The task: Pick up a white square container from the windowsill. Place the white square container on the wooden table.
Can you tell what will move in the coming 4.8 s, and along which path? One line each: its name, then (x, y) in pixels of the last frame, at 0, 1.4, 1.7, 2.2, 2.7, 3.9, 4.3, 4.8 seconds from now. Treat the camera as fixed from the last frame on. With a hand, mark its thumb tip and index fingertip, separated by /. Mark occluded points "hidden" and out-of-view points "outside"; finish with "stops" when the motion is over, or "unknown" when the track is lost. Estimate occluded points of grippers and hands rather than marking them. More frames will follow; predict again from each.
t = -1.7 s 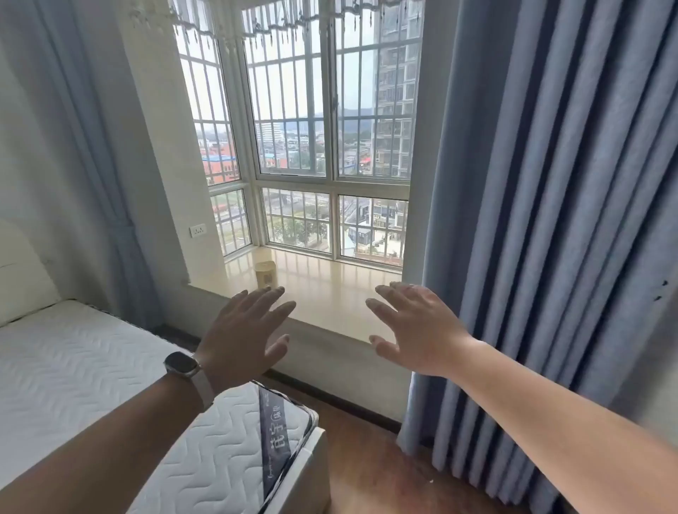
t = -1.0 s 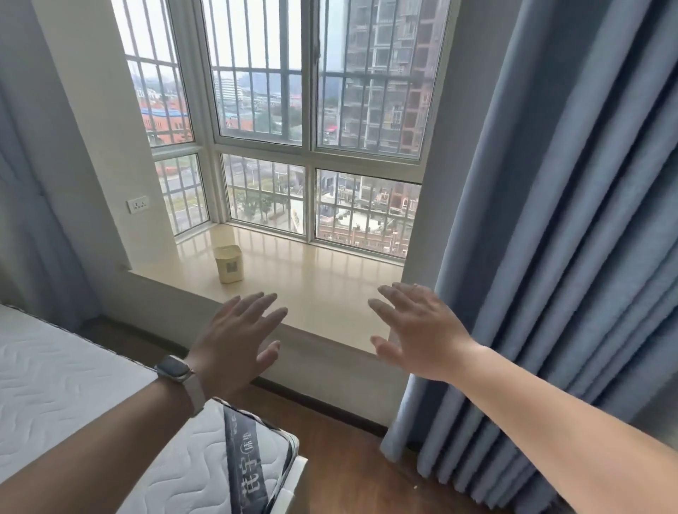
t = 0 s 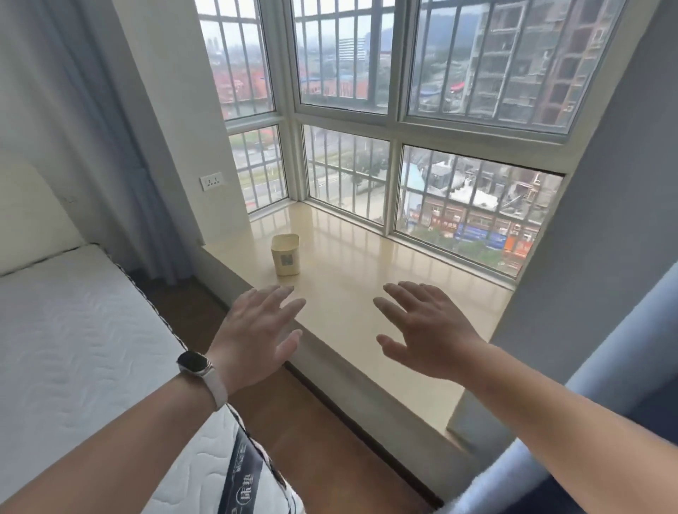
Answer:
white square container: (285, 255) (285, 255) (285, 255) (285, 255) (285, 255) (288, 253) (288, 228) (299, 185)
left hand: (297, 333)/(298, 303) (211, 212)/(207, 203) (206, 213)/(202, 203) (254, 193)/(251, 187) (269, 206)/(267, 205) (279, 244)/(277, 242) (277, 217)/(281, 215) (286, 176)/(293, 172)
right hand: (380, 339)/(381, 304) (271, 206)/(272, 195) (259, 204)/(260, 197) (286, 191)/(289, 189) (296, 196)/(297, 198) (297, 239)/(294, 238) (294, 220)/(295, 217) (301, 180)/(310, 178)

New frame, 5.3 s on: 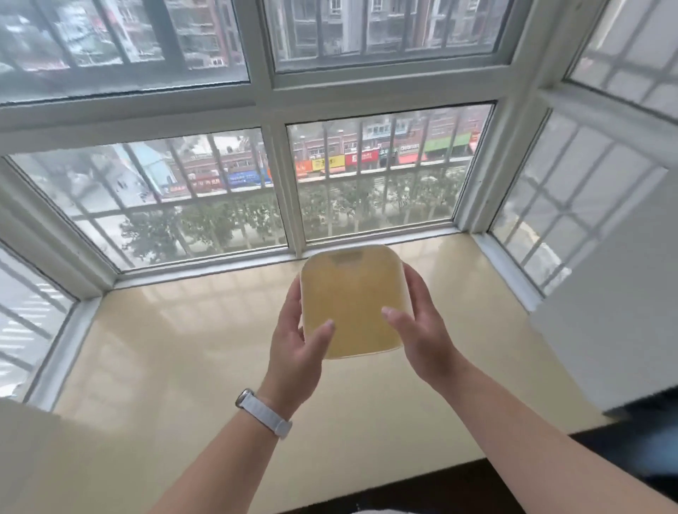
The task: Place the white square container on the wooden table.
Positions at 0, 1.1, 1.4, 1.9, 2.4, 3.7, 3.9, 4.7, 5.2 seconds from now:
white square container: (354, 301) outside outside outside outside hidden hidden hidden hidden
left hand: (334, 319)/(314, 271) outside outside outside outside unknown
right hand: (384, 309)/(386, 261) outside outside outside unknown

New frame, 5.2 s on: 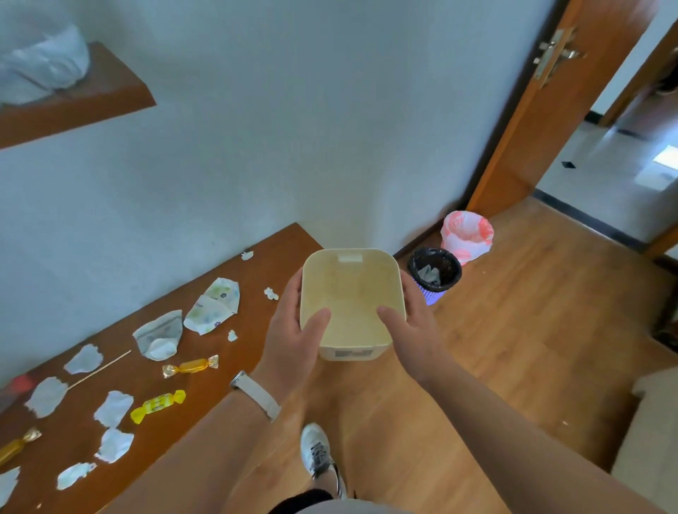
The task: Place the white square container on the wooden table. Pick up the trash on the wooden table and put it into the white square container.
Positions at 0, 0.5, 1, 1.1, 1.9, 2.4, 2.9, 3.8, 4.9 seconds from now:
white square container: (353, 302) (298, 244) (292, 241) (291, 239) stops
left hand: (329, 307)/(314, 264) (269, 234)/(255, 203) (280, 226)/(258, 210) (282, 222)/(260, 207) (278, 224)/(261, 202) (270, 226)/(250, 219) (248, 268)/(225, 263) outside outside
right hand: (379, 311)/(380, 268) (309, 229)/(307, 202) (306, 216)/(297, 190) (306, 211)/(298, 190) (300, 212)/(296, 200) (303, 199)/(294, 189) (271, 233)/(254, 230) (149, 484)/(113, 472) (29, 487)/(15, 473)

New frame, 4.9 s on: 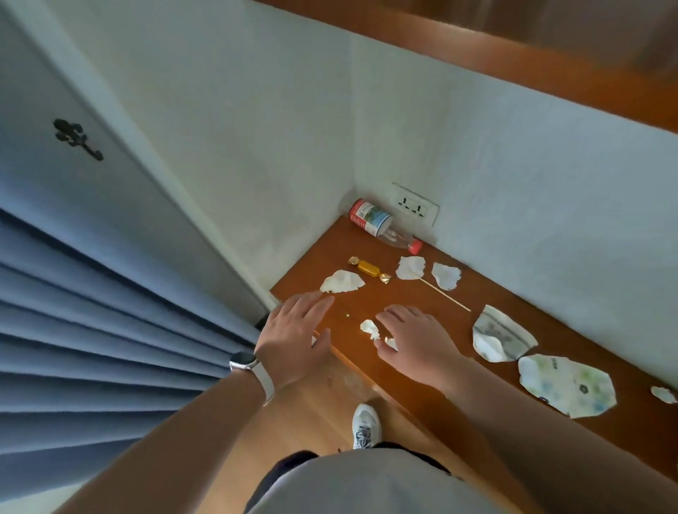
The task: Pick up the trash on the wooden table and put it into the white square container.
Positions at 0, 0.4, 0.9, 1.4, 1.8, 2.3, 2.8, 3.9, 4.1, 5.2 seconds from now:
long white tissue scrap: (342, 282) (342, 282) (342, 282) (346, 291) (351, 288) (394, 301) (493, 412) outside outside outside
small crumpled white tissue: (370, 329) (370, 329) (370, 329) (365, 332) (376, 321) (421, 340) (528, 482) outside outside outside
left hand: (330, 325)/(330, 295) (340, 308)/(340, 285) (337, 294)/(347, 277) (332, 293)/(343, 289) (345, 280)/(354, 275) (392, 297)/(406, 290) (490, 404)/(511, 402) outside outside outside
right hand: (372, 338)/(375, 313) (373, 335)/(372, 315) (371, 330)/(370, 312) (367, 332)/(369, 319) (375, 320)/(378, 308) (417, 338)/(423, 331) (523, 490)/(530, 486) outside outside outside

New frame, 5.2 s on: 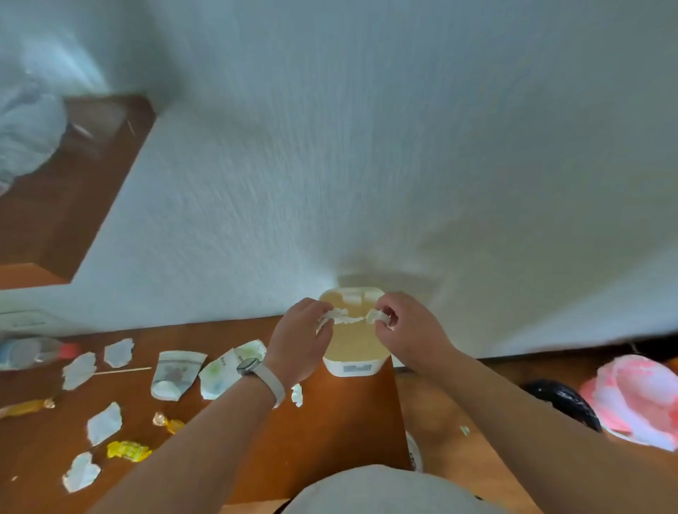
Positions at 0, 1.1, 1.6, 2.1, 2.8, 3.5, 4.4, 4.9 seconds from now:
left hand: (330, 318)/(332, 307) (299, 382)/(276, 362) (240, 448)/(222, 422) (230, 450)/(235, 419) (238, 444)/(242, 438) (339, 339)/(342, 333) (225, 437)/(209, 405) (174, 453)/(185, 417)
right hand: (379, 322)/(374, 312) (324, 371)/(310, 352) (291, 425)/(280, 411) (304, 428)/(285, 413) (306, 428)/(296, 423) (371, 335)/(363, 330) (254, 400)/(247, 382) (254, 388)/(247, 361)

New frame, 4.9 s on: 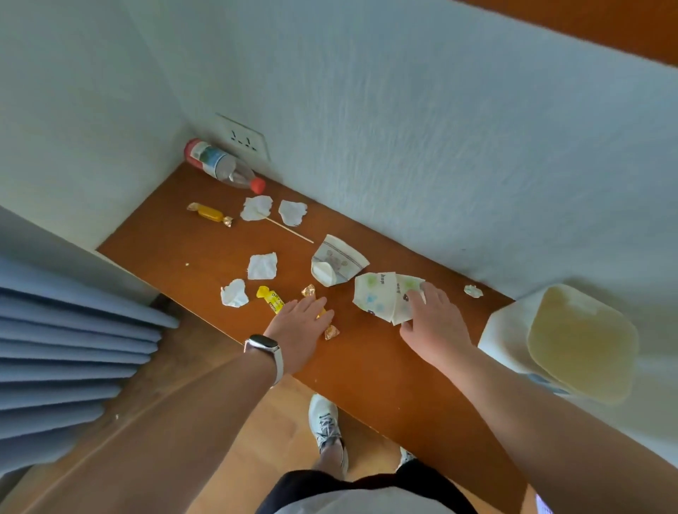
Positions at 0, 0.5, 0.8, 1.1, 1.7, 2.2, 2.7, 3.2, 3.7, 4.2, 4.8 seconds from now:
orange wrapped candy: (321, 313) (331, 324) (350, 322) (387, 311) (543, 311) (539, 342) (539, 342) (539, 342) (539, 342) (539, 342) hidden
paper cup piece with purple flower: (408, 296) (406, 301) (409, 303) (448, 295) (557, 339) (544, 354) (544, 354) (544, 354) (544, 354) (544, 354) hidden
paper cup piece with green and blue print: (374, 294) (374, 294) (374, 294) (374, 294) (374, 294) (374, 294) (374, 294) (374, 294) (380, 302) (381, 305) (492, 312)
left hand: (313, 328)/(333, 304) (321, 323)/(327, 317) (341, 329)/(342, 319) (388, 323)/(386, 309) (574, 328)/(570, 311) (598, 342)/(581, 321) (446, 319)/(450, 285) (379, 311)/(390, 280) (365, 311)/(390, 289) (369, 314)/(379, 301) (472, 330)/(494, 305)
right hand: (404, 322)/(410, 294) (413, 319)/(418, 306) (423, 323)/(427, 317) (467, 321)/(471, 314) (605, 377)/(601, 364) (619, 377)/(610, 354) (490, 342)/(492, 301) (427, 298)/(439, 278) (439, 298)/(459, 285) (438, 310)/(432, 301) (551, 312)/(544, 307)

